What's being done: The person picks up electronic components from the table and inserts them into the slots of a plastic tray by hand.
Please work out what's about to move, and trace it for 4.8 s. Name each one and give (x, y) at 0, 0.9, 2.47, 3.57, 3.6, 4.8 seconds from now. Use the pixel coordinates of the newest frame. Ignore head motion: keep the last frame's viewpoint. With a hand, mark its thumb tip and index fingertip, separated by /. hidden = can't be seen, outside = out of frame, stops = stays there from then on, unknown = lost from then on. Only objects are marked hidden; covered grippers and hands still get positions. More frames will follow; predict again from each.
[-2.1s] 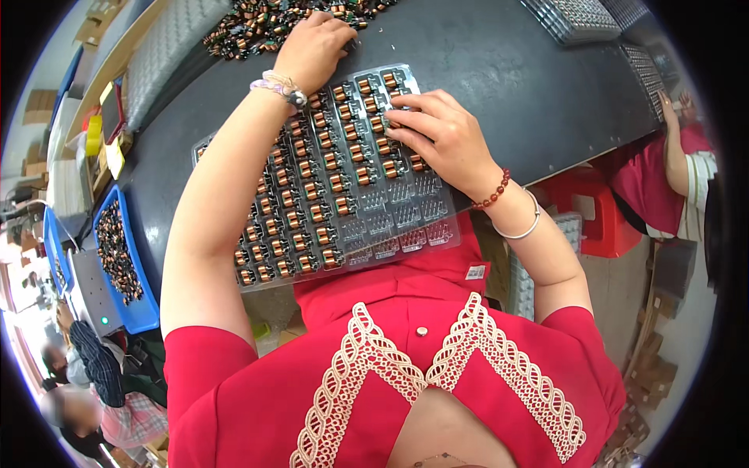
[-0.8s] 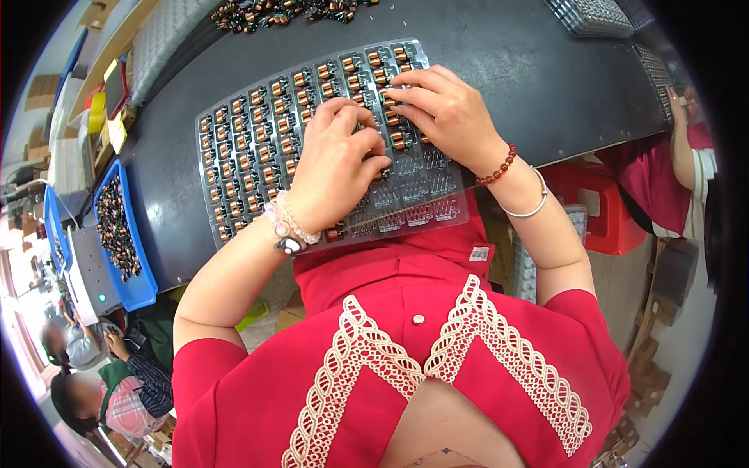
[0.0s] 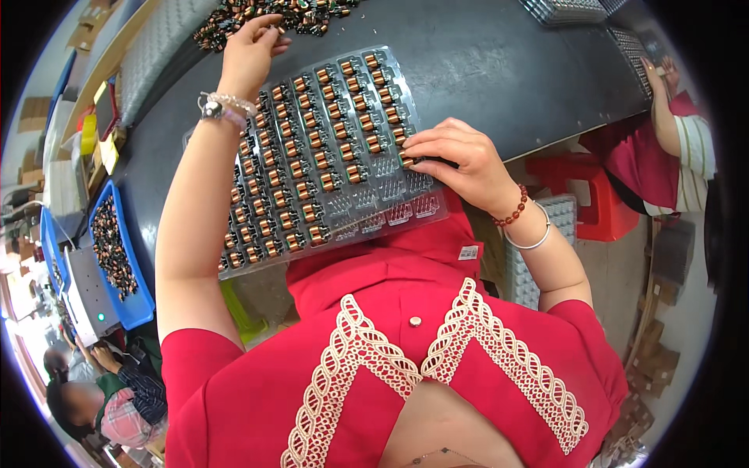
copper coil component: (279, 32) (323, 98) (382, 167) stops
copper coil component: hidden hidden (382, 109) (392, 125) (393, 125) (407, 139)
left hand: (276, 29)/(281, 20) (318, 111)/(320, 92) (298, 55)/(311, 41) (337, 206)/(332, 202) (338, 207)/(333, 203) (261, 38)/(255, 30)
right hand: (421, 166)/(413, 152) (321, 27)/(313, 6) (393, 123)/(388, 113) (404, 126)/(401, 114) (404, 126)/(401, 114) (424, 149)/(417, 130)

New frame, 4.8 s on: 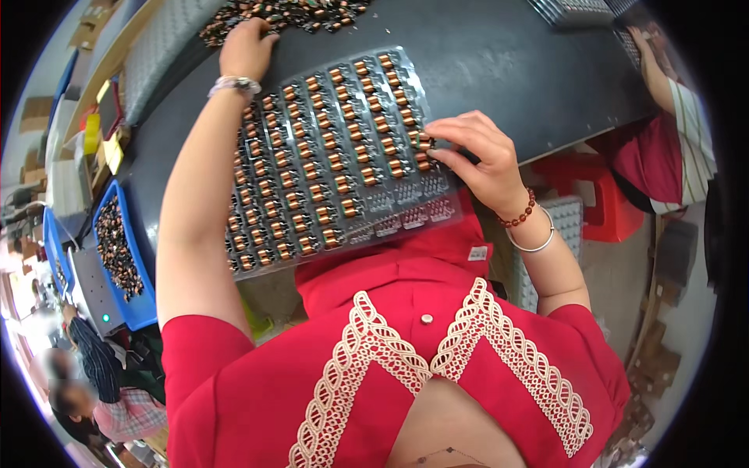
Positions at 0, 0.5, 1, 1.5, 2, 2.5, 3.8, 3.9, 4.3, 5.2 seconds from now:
copper coil component: (425, 140) (435, 187) stops
copper coil component: hidden (320, 63) (338, 72) (321, 105) (357, 156) (382, 203) stops
copper coil component: hidden hidden hidden (356, 11) (371, 27) (388, 109) (421, 113) (418, 133) (410, 124) (410, 122)
copper coil component: hidden hidden hidden hidden hidden hidden (360, 52) (357, 72) (374, 124) (411, 193)
left hand: (273, 35)/(267, 27) (312, 62)/(312, 54) (333, 77)/(330, 69) (317, 116)/(317, 105) (352, 167)/(347, 155) (374, 195)/(365, 187) (354, 57)/(359, 44) (352, 76)/(357, 65) (365, 126)/(363, 115) (396, 190)/(394, 184)
right hand: (440, 151)/(435, 132) (445, 190)/(437, 178) (429, 105)/(422, 89) (362, 18)/(354, 4) (374, 34)/(365, 28) (394, 118)/(381, 99) (422, 121)/(414, 103) (422, 136)/(415, 122) (418, 137)/(416, 123) (420, 129)/(417, 119)

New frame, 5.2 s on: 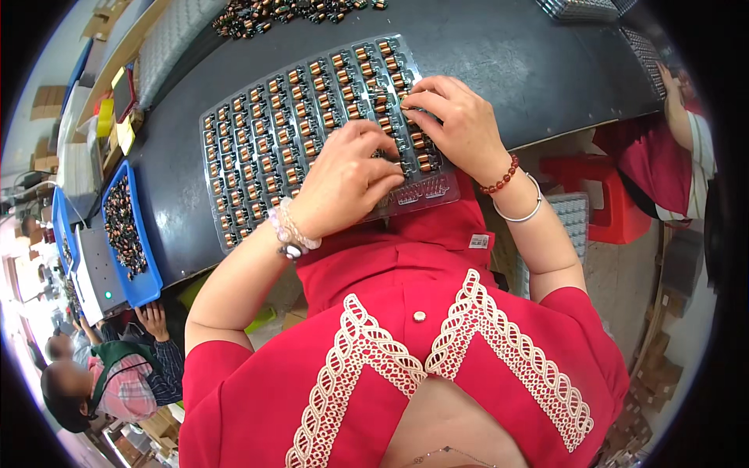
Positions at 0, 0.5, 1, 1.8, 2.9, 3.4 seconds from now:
copper coil component: (405, 103) (431, 182) (428, 183) (439, 187) stops
copper coil component: hidden (361, 54) (363, 89) (340, 85) (356, 196) (360, 208)
copper coil component: hidden hidden hidden hidden (391, 74) (396, 140)
left hand: (391, 169)/(389, 163) (355, 83)/(380, 61) (370, 99)/(368, 81) (343, 89)/(336, 74) (350, 199)/(347, 186) (354, 217)/(353, 211)
right hand: (416, 110)/(413, 101) (443, 188)/(439, 177) (442, 191)/(436, 179) (443, 181)/(445, 177) (393, 81)/(390, 66) (406, 153)/(409, 137)

